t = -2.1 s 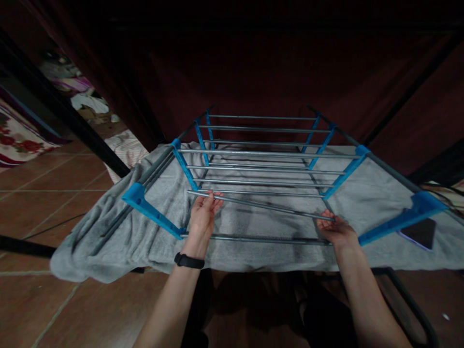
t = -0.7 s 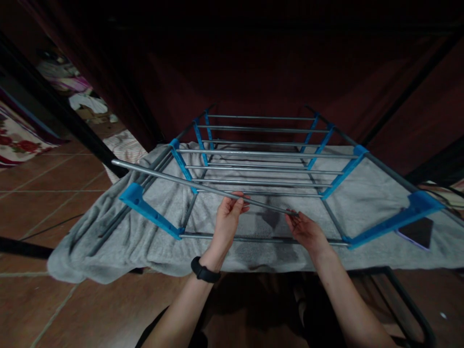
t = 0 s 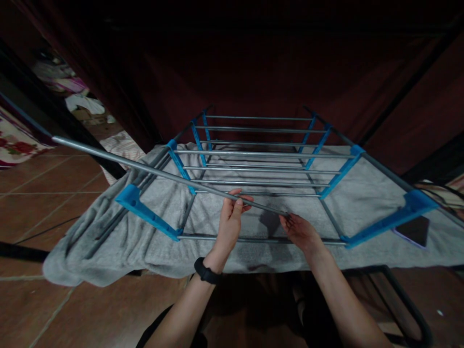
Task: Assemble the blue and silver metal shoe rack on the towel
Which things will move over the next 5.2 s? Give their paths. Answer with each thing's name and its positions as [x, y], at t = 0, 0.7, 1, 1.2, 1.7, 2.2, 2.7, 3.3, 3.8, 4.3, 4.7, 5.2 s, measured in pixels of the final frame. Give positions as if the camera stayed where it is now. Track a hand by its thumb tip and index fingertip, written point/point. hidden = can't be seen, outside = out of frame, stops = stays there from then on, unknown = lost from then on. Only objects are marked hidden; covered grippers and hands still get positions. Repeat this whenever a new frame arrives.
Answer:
silver metal rod: [202, 188] [195, 179] [206, 173] [216, 162] [276, 168] [254, 196] [246, 206] [260, 213] [267, 215] [269, 218] stops
left hand: [242, 200]/[240, 192] [243, 200]/[235, 183] [239, 198]/[230, 179] [236, 197]/[230, 178] [231, 202]/[238, 189] [219, 211]/[233, 199] [218, 216]/[234, 205] [218, 216]/[230, 209] [217, 218]/[225, 218] [222, 221]/[230, 217] [223, 221]/[231, 216] [226, 221]/[232, 219]
right hand: [289, 217]/[292, 212] [277, 217]/[275, 213] [280, 216]/[279, 213] [284, 214]/[282, 212] [292, 212]/[291, 208] [299, 212]/[299, 206] [309, 210]/[311, 204] [321, 212]/[322, 210] [328, 213]/[329, 214] [329, 217]/[330, 215] [327, 220]/[328, 213] [331, 221]/[328, 214]

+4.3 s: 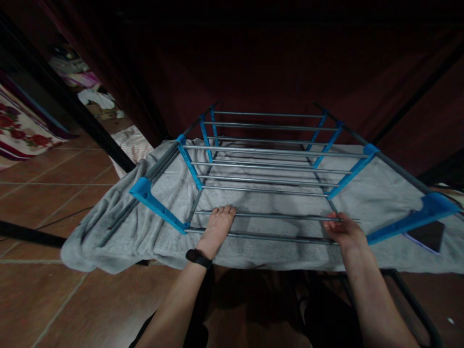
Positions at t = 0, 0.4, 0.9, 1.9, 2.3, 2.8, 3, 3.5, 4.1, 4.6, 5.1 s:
silver metal rod: [275, 216] [275, 215] [276, 216] [274, 215] [270, 213] [271, 212] [271, 212] [270, 211] [268, 211] [266, 212] [264, 212]
left hand: [228, 217]/[235, 213] [229, 217]/[237, 213] [232, 217]/[238, 215] [229, 216]/[238, 212] [222, 214]/[232, 209] [214, 212]/[221, 211] [208, 211]/[214, 210] [202, 210]/[204, 208] [194, 208]/[198, 206] stops
right hand: [337, 217]/[338, 215] [334, 220]/[335, 213] [338, 222]/[336, 214] [334, 218]/[335, 213] [334, 217]/[334, 213] [334, 216]/[335, 213] [334, 217]/[335, 213] [348, 220]/[338, 213] [354, 223]/[340, 213] [349, 224]/[342, 213] [343, 222]/[342, 215]

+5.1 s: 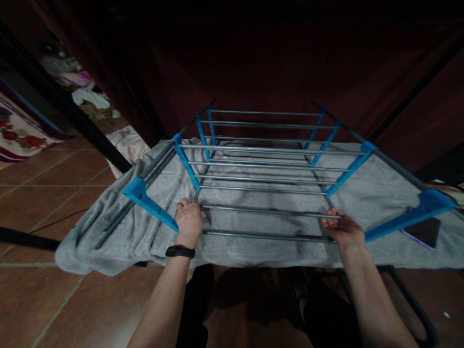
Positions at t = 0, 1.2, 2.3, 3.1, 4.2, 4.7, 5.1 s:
silver metal rod: [262, 211] [261, 211] [257, 211] [257, 211] [257, 209] [251, 208] [250, 207]
left hand: [193, 208]/[194, 208] [214, 212]/[218, 209] [232, 213]/[237, 211] [231, 214]/[238, 210] [232, 212]/[240, 209] [245, 212]/[250, 208] [254, 214]/[259, 210]

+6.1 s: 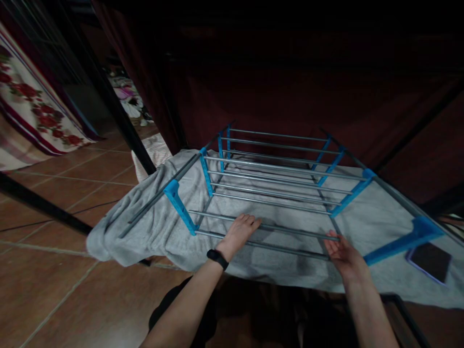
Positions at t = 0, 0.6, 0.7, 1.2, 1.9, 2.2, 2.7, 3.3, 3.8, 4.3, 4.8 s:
silver metal rod: [260, 224] [264, 225] [263, 225] [263, 223] [263, 222] [264, 223] [268, 224] [269, 224] [270, 221] stops
left hand: [251, 228]/[262, 223] [247, 226]/[257, 222] [246, 225]/[256, 221] [248, 223]/[253, 219] [247, 221]/[250, 219] [245, 221]/[249, 220] [247, 223]/[252, 220] [243, 223]/[250, 221] [231, 215]/[235, 214] [213, 209]/[213, 204] [210, 205]/[209, 202]

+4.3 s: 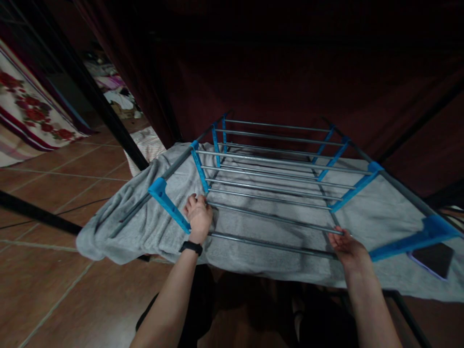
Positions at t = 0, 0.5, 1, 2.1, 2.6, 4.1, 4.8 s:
silver metal rod: [268, 216] [268, 217] [268, 217] [269, 216] [272, 217] [278, 218] [279, 222]
left hand: [208, 207]/[208, 201] [204, 202]/[204, 199] [203, 203]/[198, 200] [230, 209]/[230, 207] [239, 211]/[239, 209] [247, 218]/[253, 213] [248, 224]/[255, 220]
right hand: [342, 235]/[344, 232] [343, 235]/[347, 232] [341, 233]/[344, 230] [337, 233]/[340, 228] [331, 230]/[334, 226] [325, 225]/[327, 225] [323, 228]/[324, 224]

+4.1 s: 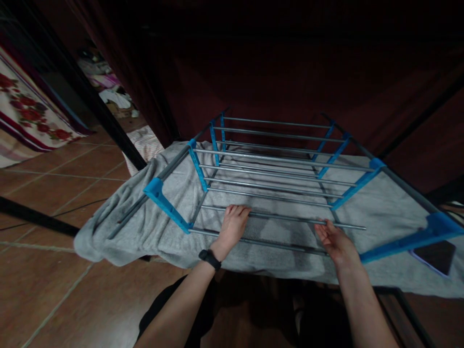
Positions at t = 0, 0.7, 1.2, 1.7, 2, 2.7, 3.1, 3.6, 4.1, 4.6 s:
left hand: [246, 218]/[253, 213] [248, 223]/[255, 219] [249, 224]/[258, 219] [248, 225]/[259, 218] [248, 224]/[259, 218] [250, 226]/[259, 222] [250, 224]/[257, 217] [250, 225]/[258, 221] [249, 224]/[259, 219] [248, 223]/[257, 217]

